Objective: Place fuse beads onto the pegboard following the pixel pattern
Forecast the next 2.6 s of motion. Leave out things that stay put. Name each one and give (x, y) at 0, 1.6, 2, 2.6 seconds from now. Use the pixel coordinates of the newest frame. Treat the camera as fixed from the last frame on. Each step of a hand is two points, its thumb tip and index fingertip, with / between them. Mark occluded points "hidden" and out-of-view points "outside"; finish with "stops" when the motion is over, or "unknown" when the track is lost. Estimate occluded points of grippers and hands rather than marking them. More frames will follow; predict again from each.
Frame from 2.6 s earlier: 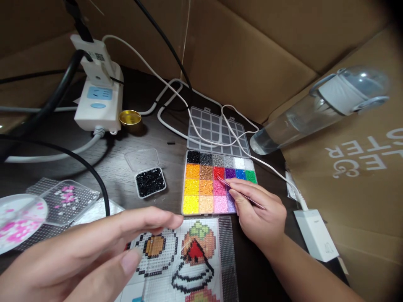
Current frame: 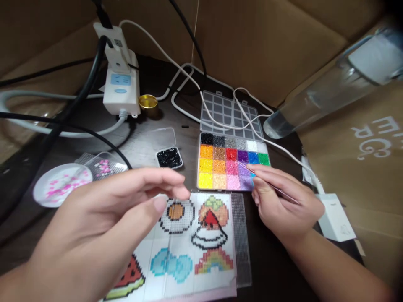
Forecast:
metal tweezers: (268, 182) (237, 240) (238, 242) (240, 243)
red fuse bead: (237, 163) (210, 229) (213, 230) (215, 231)
right hand: (252, 180)/(252, 174) (241, 244)/(232, 246) (242, 243)/(231, 246) (245, 243)/(234, 247)

